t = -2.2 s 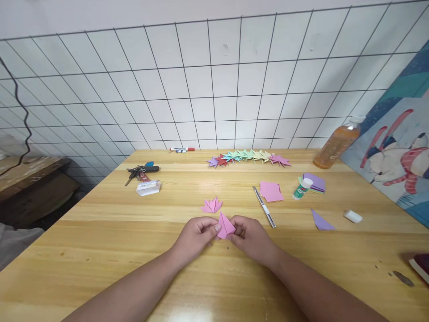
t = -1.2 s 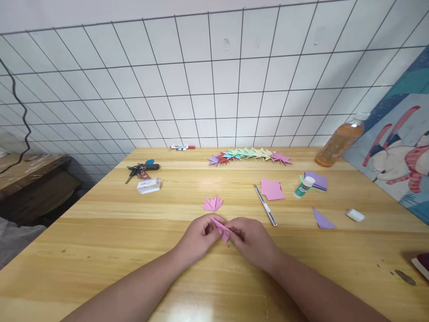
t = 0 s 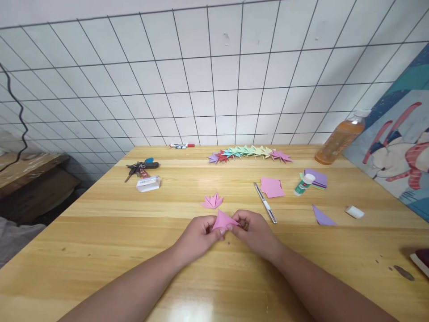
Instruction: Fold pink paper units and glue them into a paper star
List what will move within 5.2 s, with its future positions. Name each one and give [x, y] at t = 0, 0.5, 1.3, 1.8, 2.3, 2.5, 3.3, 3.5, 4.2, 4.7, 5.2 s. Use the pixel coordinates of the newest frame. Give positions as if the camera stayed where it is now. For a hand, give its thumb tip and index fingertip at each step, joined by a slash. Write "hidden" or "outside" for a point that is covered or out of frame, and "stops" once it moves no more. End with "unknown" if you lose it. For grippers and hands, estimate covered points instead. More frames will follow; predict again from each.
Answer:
pink folded origami paper: [224, 221] [221, 220] [225, 225] [227, 229] [227, 225] [226, 223] [223, 216] [222, 216] [226, 219] [224, 215] [226, 218]
left hand: [227, 229]/[223, 237] [225, 227]/[223, 233] [225, 227]/[223, 239] [230, 232]/[231, 242] [228, 230]/[227, 238] [226, 227]/[222, 236] [223, 222]/[223, 229] [223, 224]/[224, 231] [228, 227]/[231, 233] [227, 223]/[227, 231] [227, 224]/[227, 233]
right hand: [229, 226]/[232, 230] [229, 222]/[228, 227] [229, 225]/[228, 225] [228, 226]/[231, 232] [237, 215]/[240, 222] [238, 213]/[237, 216] [228, 232]/[219, 232] [228, 228]/[222, 230] [229, 223]/[231, 229] [227, 225]/[228, 210] [227, 225]/[233, 228]

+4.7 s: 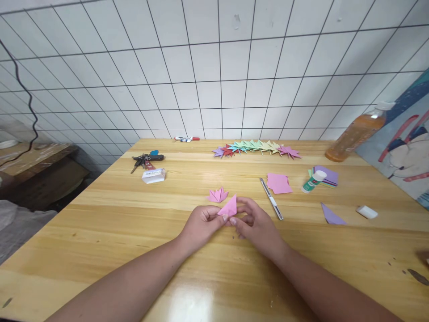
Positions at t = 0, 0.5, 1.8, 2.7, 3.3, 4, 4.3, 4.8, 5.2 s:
pink folded origami paper: [229, 208] [231, 212] [232, 221] [233, 227] [234, 229] [234, 228] [234, 228] [233, 221] [232, 218]
left hand: [232, 217]/[232, 224] [231, 218]/[232, 226] [228, 225]/[228, 230] [230, 224]/[229, 232] [231, 221]/[228, 232] [227, 223]/[229, 229] [227, 224]/[229, 232] [226, 218]/[227, 226] [229, 217]/[230, 222]
right hand: [232, 219]/[233, 204] [232, 219]/[238, 222] [233, 222]/[234, 219] [233, 222]/[231, 223] [236, 222]/[232, 226] [232, 220]/[234, 228] [234, 221]/[237, 230] [234, 215]/[233, 221] [234, 216]/[233, 211]

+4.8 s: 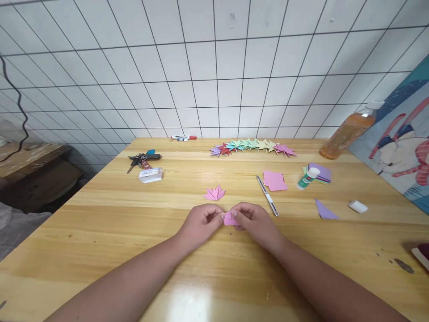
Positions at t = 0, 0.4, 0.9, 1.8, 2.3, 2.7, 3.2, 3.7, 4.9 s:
left hand: [223, 215]/[224, 223] [226, 214]/[227, 219] [228, 216]/[229, 218] [225, 211]/[226, 209] [224, 212]/[226, 211] [224, 211]/[226, 213] [224, 212]/[227, 212] [224, 214]/[227, 214] [226, 227]/[230, 211]
right hand: [231, 213]/[230, 218] [231, 213]/[230, 209] [232, 217]/[227, 207] [232, 215]/[232, 218] [240, 218]/[229, 208] [239, 217]/[224, 215] [235, 216]/[226, 215] [236, 219]/[227, 222] [236, 218]/[230, 218]

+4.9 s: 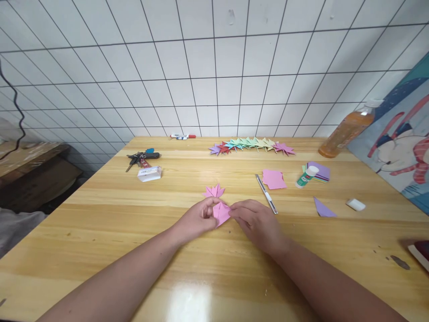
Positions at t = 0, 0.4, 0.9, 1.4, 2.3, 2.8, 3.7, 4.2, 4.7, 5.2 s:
left hand: [225, 225]/[229, 209] [224, 211]/[222, 217] [229, 221]/[226, 215] [227, 223]/[229, 218] [225, 210]/[223, 216] [225, 211]/[222, 215] [226, 211]/[224, 217] [225, 210]/[223, 216] [223, 208]/[222, 213] [222, 208]/[225, 218]
right hand: [235, 216]/[229, 216] [234, 217]/[227, 216] [236, 214]/[231, 214] [239, 214]/[229, 216] [234, 214]/[229, 201] [230, 217]/[228, 201] [228, 214]/[231, 209] [230, 214]/[228, 207] [229, 216]/[227, 208] [234, 215]/[226, 217]

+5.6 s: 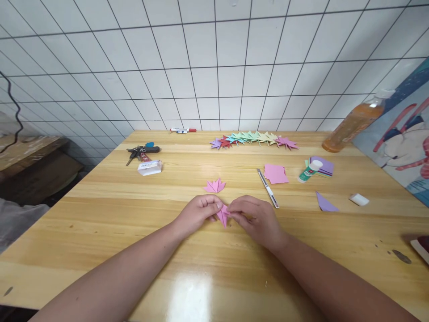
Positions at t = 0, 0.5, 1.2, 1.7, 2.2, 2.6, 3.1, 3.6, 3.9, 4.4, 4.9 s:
pink folded origami paper: [223, 214] [222, 211] [228, 218] [226, 212] [229, 218] [228, 214] [229, 220] [226, 209] [223, 202] [227, 206] [226, 202]
left hand: [225, 204]/[223, 213] [224, 202]/[225, 211] [230, 210]/[228, 215] [226, 205]/[226, 208] [229, 213]/[229, 217] [228, 211]/[227, 215] [230, 215]/[230, 222] [226, 205]/[225, 211] [223, 200]/[222, 203] [229, 210]/[224, 210] [226, 202]/[221, 202]
right hand: [233, 212]/[225, 212] [238, 209]/[229, 204] [229, 214]/[231, 219] [230, 209]/[230, 216] [232, 212]/[231, 217] [234, 209]/[233, 215] [230, 214]/[230, 215] [235, 208]/[228, 206] [228, 219]/[223, 216] [229, 217]/[235, 214] [237, 208]/[230, 202]

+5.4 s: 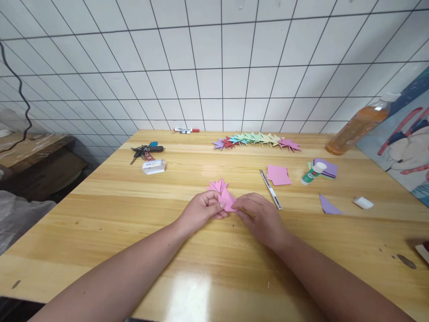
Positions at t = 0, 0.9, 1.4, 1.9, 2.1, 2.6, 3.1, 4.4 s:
pink folded origami paper: [227, 201] [228, 204] [227, 203] [227, 203] [226, 204] [226, 203] [228, 205] [228, 211]
left hand: [229, 205]/[226, 204] [233, 212]/[230, 208] [235, 211]/[231, 206] [234, 211]/[231, 208] [236, 211]/[231, 208] [234, 213]/[230, 208] [235, 214]/[232, 208] [234, 221]/[232, 196]

